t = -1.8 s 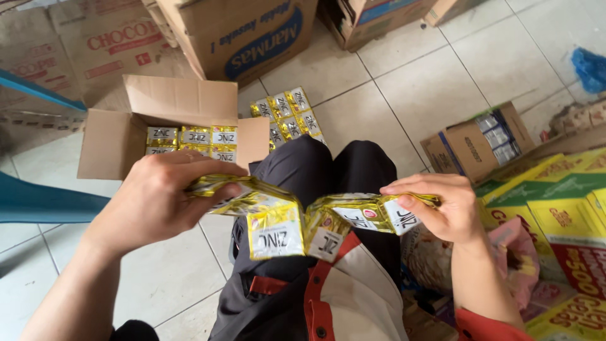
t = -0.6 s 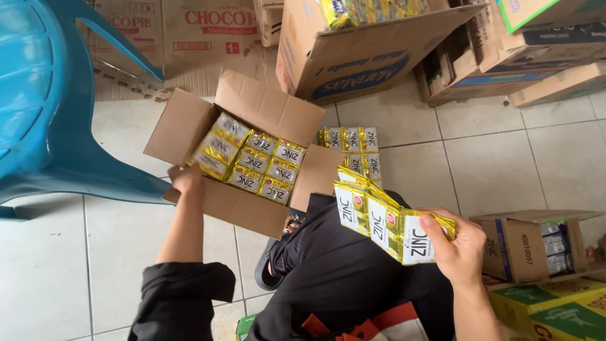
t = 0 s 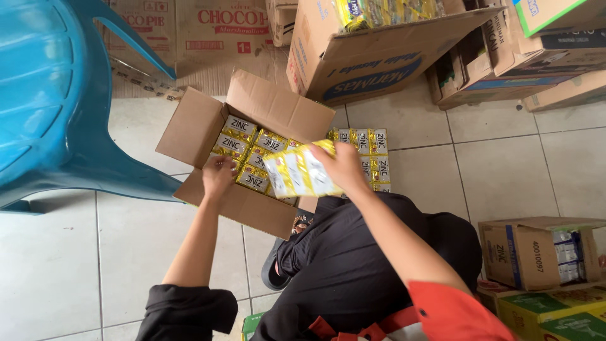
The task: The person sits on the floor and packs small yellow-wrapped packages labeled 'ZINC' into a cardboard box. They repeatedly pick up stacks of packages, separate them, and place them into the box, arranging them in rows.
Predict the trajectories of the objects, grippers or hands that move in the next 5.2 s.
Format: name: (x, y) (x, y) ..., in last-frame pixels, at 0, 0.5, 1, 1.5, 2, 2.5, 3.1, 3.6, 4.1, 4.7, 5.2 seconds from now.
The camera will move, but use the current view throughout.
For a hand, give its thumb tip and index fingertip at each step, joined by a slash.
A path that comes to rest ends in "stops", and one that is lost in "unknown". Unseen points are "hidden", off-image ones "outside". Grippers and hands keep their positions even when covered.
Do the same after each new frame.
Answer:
folded yellow ZINC sachet strip: (301, 172) (257, 163) stops
folded yellow ZINC sachet strip: hidden hidden hidden hidden (384, 192) (368, 197) (367, 197) (374, 197) (489, 208) outside outside
folded yellow ZINC sachet strip: (360, 142) (360, 142) (360, 142) (360, 142) (360, 142) (360, 142) (360, 143) (363, 142) (400, 134) (456, 270) (385, 303)
folded yellow ZINC sachet strip: (371, 169) (371, 169) (371, 169) (371, 169) (371, 169) (371, 169) (364, 170) (368, 169) (434, 163) (526, 329) outside
left hand: (231, 153)/(229, 152) (230, 162)/(227, 163) (255, 139)/(254, 137) (315, 127)/(309, 119) (369, 143)/(368, 137) (369, 166)/(367, 161) (362, 168)/(360, 163) (365, 169)/(364, 164) (401, 185)/(411, 148) (445, 282)/(467, 280) outside/(377, 338)
right hand: (309, 146)/(317, 150) (247, 234)/(245, 210) (269, 169)/(262, 152) (320, 123)/(309, 108) (380, 144)/(382, 141) (367, 185)/(390, 180) (366, 183)/(389, 180) (368, 174)/(375, 172) (436, 172)/(439, 161) (505, 322)/(496, 306) outside

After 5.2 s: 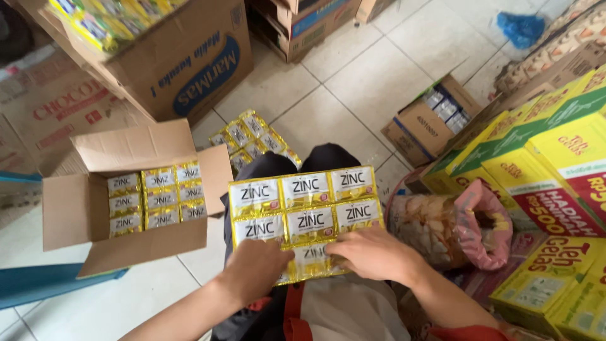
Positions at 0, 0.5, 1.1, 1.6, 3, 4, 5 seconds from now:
folded yellow ZINC sachet strip: (358, 214) (366, 226) (374, 253) (372, 257) (372, 231) (419, 200) (141, 170)
folded yellow ZINC sachet strip: (259, 225) (264, 240) (269, 253) (269, 255) (271, 254) (284, 250) (284, 250)
folded yellow ZINC sachet strip: (309, 224) (314, 233) (319, 251) (319, 256) (317, 242) (328, 227) (328, 227)
left hand: (274, 271)/(283, 258) (328, 200)/(322, 175) (341, 228)/(330, 217) (339, 230)/(338, 223) (328, 216)/(327, 204) (354, 210)/(352, 168) (134, 169)/(130, 157)
right hand: (345, 260)/(331, 250) (339, 202)/(335, 172) (344, 231)/(351, 211) (344, 233)/(352, 225) (359, 219)/(362, 204) (416, 200)/(428, 177) (148, 172)/(169, 152)

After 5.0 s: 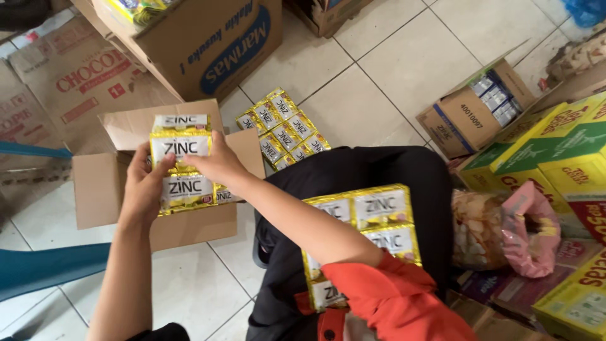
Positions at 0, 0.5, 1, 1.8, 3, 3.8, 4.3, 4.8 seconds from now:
folded yellow ZINC sachet strip: (183, 161) (201, 174) (196, 182) stops
folded yellow ZINC sachet strip: (329, 242) (329, 242) (400, 314) (449, 307) (488, 314) (485, 286) (478, 276) (495, 280)
folded yellow ZINC sachet strip: (386, 232) (386, 232) (436, 325) (476, 333) outside (502, 338) (505, 326) (524, 328)
left hand: (171, 156)/(166, 142) (247, 176)/(233, 168) (397, 214)/(402, 206) (437, 275)/(434, 262) (458, 277)/(470, 256) (457, 255)/(455, 254) (451, 251)/(449, 255) (454, 285)/(461, 266)
right hand: (184, 158)/(204, 136) (268, 158)/(277, 131) (400, 244)/(407, 222) (440, 281)/(453, 277) (484, 299)/(540, 299) (500, 323)/(506, 317) (480, 330)/(496, 313) (481, 325)/(490, 306)

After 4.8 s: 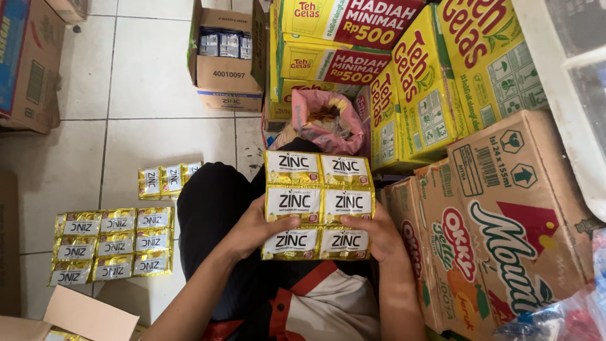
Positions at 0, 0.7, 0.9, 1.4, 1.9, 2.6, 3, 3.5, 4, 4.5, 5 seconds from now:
open cardboard box of yellow sachets: (76, 324) (76, 324) (76, 324) (76, 324) (76, 324) (76, 324) (76, 324) outside (59, 318) (110, 189) (114, 192)
folded yellow ZINC sachet strip: (293, 205) (299, 196) (300, 196) (287, 191) (239, 183) (256, 212) (239, 199) (254, 163) (271, 141) (289, 130) (267, 129)
folded yellow ZINC sachet strip: (347, 206) (362, 199) (367, 199) (381, 197) (399, 192) (311, 218) (294, 195) (303, 179) (315, 164) (329, 158) (308, 149)
left hand: (298, 221)/(296, 198) (303, 205)/(300, 191) (303, 202)/(300, 189) (293, 197)/(288, 184) (246, 193)/(238, 176) (266, 218)/(266, 200) (171, 211)/(161, 206) (131, 286)/(69, 314) (102, 255)/(88, 262) (188, 173)/(184, 169) (215, 117)/(237, 122)
right hand: (344, 220)/(341, 197) (347, 209)/(353, 191) (347, 206)/(360, 189) (358, 204)/(383, 183) (378, 195)/(400, 174) (312, 215)/(300, 197) (292, 194)/(288, 170) (304, 174)/(302, 154) (316, 157)/(316, 139) (328, 152)/(329, 134) (309, 148)/(310, 131)

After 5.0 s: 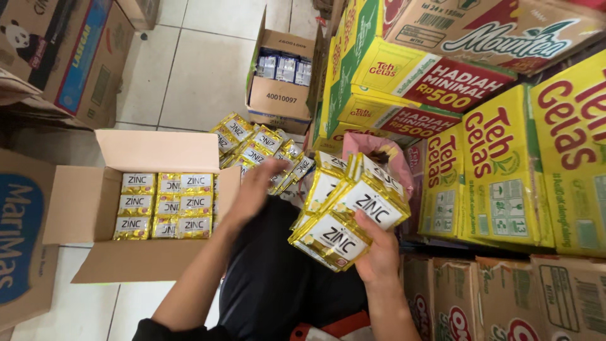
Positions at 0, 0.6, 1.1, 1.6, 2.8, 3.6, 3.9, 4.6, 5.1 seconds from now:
folded yellow ZINC sachet strip: (322, 192) (236, 150) (125, 159) (128, 204) stops
folded yellow ZINC sachet strip: (358, 213) (275, 175) (203, 143) (158, 202) (155, 207) (172, 208) stops
left hand: (267, 162)/(285, 166) (242, 155)/(245, 145) (111, 145)/(108, 140) (132, 200)/(114, 191) (177, 207)/(141, 184) (178, 205)/(163, 190) (160, 197)/(152, 198) (237, 179)/(233, 165) (239, 181)/(238, 167)
right hand: (361, 215)/(362, 193) (279, 172)/(280, 156) (201, 137)/(203, 128) (170, 215)/(188, 196) (190, 218)/(173, 212) (204, 219)/(189, 209) (203, 219)/(195, 213) (249, 159)/(259, 148) (245, 145)/(262, 148)

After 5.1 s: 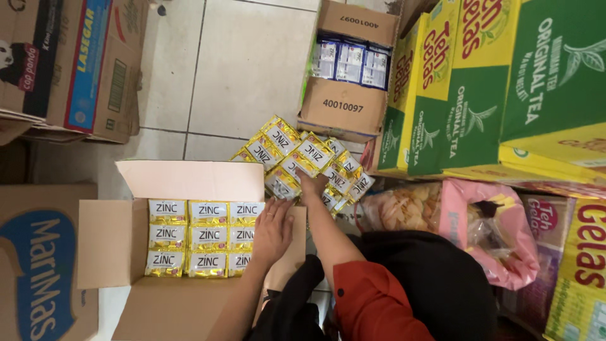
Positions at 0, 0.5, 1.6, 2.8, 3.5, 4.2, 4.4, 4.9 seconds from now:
folded yellow ZINC sachet strip: (299, 167) (311, 162) (249, 239) (244, 241) stops
folded yellow ZINC sachet strip: (265, 148) (265, 148) (265, 148) (258, 142) (189, 223) (206, 239) stops
left hand: (290, 219)/(289, 201) (272, 208)/(251, 187) (255, 243)/(230, 224) (264, 172)/(256, 158) (181, 216)/(180, 220) (213, 234)/(181, 224) (213, 231)/(184, 221) (217, 231)/(179, 221)
right hand: (294, 163)/(314, 161) (309, 159)/(334, 147) (293, 170)/(299, 162) (265, 142)/(282, 143) (201, 231)/(209, 211) (259, 209)/(255, 199) (328, 186)/(339, 175) (325, 192)/(332, 186)

